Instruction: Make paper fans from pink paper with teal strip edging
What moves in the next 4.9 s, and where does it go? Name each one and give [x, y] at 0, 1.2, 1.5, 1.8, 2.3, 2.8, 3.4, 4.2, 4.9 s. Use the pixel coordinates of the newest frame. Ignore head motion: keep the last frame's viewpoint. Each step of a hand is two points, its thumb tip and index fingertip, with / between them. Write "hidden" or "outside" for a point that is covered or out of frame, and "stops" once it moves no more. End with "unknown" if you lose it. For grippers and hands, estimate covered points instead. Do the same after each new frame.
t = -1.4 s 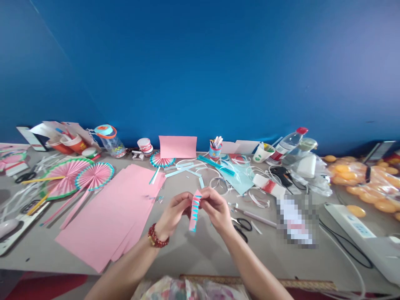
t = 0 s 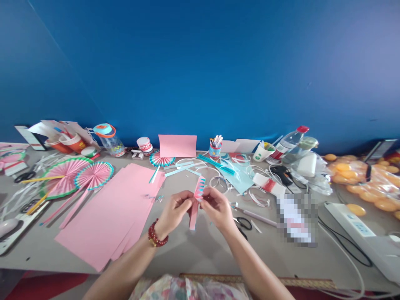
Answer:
pleated pink paper with teal edging: [196, 203] [195, 213] [195, 214] [196, 214] [195, 216] stops
left hand: [194, 198]/[196, 206] [198, 198]/[197, 209] [199, 200]/[198, 210] [198, 201]/[198, 209] [198, 202]/[197, 211] [198, 202]/[199, 211] [197, 202]/[197, 209] [198, 201]/[195, 208] [196, 207]/[195, 208]
right hand: [199, 198]/[199, 199] [203, 203]/[196, 204] [203, 205]/[196, 203] [203, 205]/[196, 205] [203, 207]/[195, 206] [204, 208]/[195, 206] [204, 208]/[195, 208] [203, 205]/[196, 205] [197, 205]/[197, 204]

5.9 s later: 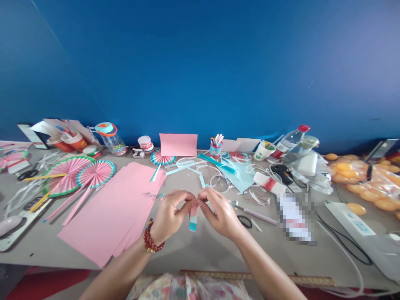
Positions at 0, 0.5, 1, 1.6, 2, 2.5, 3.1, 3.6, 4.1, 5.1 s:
pleated pink paper with teal edging: [194, 215] [193, 212] [193, 210] [197, 207] [196, 206] [198, 208] [202, 207] [203, 214] [206, 213] [203, 209]
left hand: [196, 201]/[197, 209] [197, 195]/[197, 202] [196, 194]/[197, 201] [200, 208]/[202, 207] [201, 205]/[201, 205] [200, 209]/[202, 211] [199, 211]/[205, 212] [200, 216]/[205, 218] [201, 217]/[206, 216] [194, 215]/[197, 195]
right hand: [202, 202]/[200, 206] [198, 195]/[200, 201] [199, 197]/[204, 202] [203, 196]/[206, 203] [199, 194]/[202, 204] [201, 199]/[206, 210] [199, 210]/[207, 214] [207, 207]/[209, 221] [213, 206]/[221, 218] [218, 211]/[213, 214]

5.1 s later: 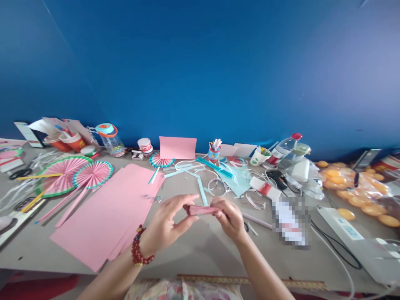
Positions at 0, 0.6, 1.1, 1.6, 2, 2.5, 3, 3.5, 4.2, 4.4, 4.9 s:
pleated pink paper with teal edging: [202, 210] [201, 208] [202, 221] [209, 221] [200, 220] [196, 216] [187, 205] [189, 200] [189, 202] [190, 204] [190, 215]
left hand: [193, 215]/[197, 196] [192, 212]/[197, 197] [191, 211]/[193, 206] [196, 215]/[199, 209] [187, 203]/[193, 201] [185, 203]/[189, 195] [172, 190]/[180, 184] [178, 199]/[182, 190] [185, 202]/[186, 189] [186, 206]/[186, 188] [177, 203]/[185, 196]
right hand: [217, 212]/[212, 214] [209, 216]/[209, 216] [214, 217]/[209, 214] [216, 205]/[210, 211] [212, 210]/[206, 213] [208, 209]/[202, 212] [202, 214]/[197, 213] stops

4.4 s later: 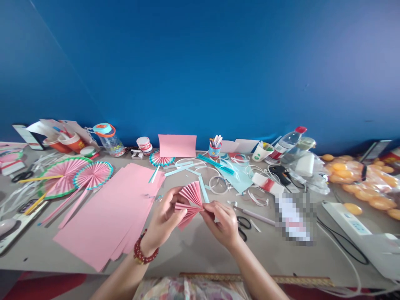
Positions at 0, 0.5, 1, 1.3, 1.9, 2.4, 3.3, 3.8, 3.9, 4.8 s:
pleated pink paper with teal edging: [190, 204] [190, 215] [193, 220] [193, 222] [195, 224] [193, 227] [201, 214] [210, 200] stops
left hand: [185, 206]/[185, 188] [175, 204]/[184, 196] [191, 214]/[195, 205] [191, 215]/[195, 213] [191, 217]/[196, 216] unknown
right hand: [204, 210]/[202, 210] [204, 213]/[199, 210] [204, 215]/[198, 216] [204, 218]/[198, 216] [204, 221]/[198, 221] [197, 222]/[197, 211] [203, 203]/[201, 212] [202, 203]/[202, 210] [202, 201]/[201, 208] [201, 204]/[198, 210]

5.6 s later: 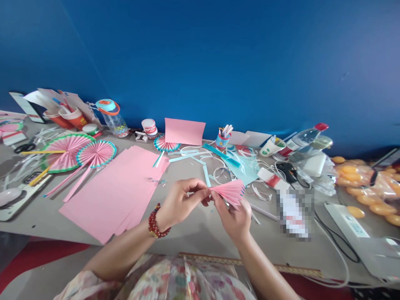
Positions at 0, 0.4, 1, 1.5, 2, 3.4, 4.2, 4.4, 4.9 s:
pleated pink paper with teal edging: [224, 192] [223, 197] [214, 202] [219, 186] [219, 187] [204, 195] [202, 205] [200, 205] [207, 199]
left hand: [212, 190]/[212, 199] [210, 189]/[209, 198] [209, 189]/[205, 198] [210, 188]/[208, 194] [210, 188]/[207, 196] [209, 185]/[209, 195] [215, 194]/[212, 199] [214, 196]/[215, 201] [211, 229]/[200, 164]
right hand: [215, 193]/[212, 200] [213, 197]/[211, 200] [214, 203]/[207, 202] [212, 190]/[210, 195] [212, 192]/[210, 196] [215, 195]/[210, 193] [218, 201]/[208, 196] [214, 199]/[213, 197] [223, 196]/[221, 195]

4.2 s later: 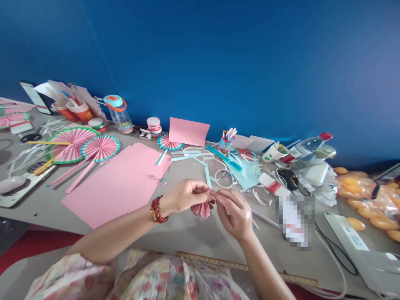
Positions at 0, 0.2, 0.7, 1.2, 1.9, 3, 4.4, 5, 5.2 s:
pleated pink paper with teal edging: [203, 205] [201, 205] [208, 200] [214, 197] [216, 201] [208, 203] stops
left hand: [217, 195]/[213, 199] [216, 196]/[217, 202] [212, 229]/[204, 164] [204, 204]/[201, 171] [202, 203]/[212, 182] [199, 201]/[202, 200] [199, 205]/[203, 204] [195, 200]/[197, 200] [199, 199]/[198, 200]
right hand: [220, 202]/[210, 196] [215, 200]/[215, 198] [224, 198]/[223, 196] [229, 200]/[228, 198] [223, 205]/[222, 203] [221, 209]/[219, 208] [217, 209]/[216, 209] [217, 212]/[224, 223] [214, 209]/[224, 225]

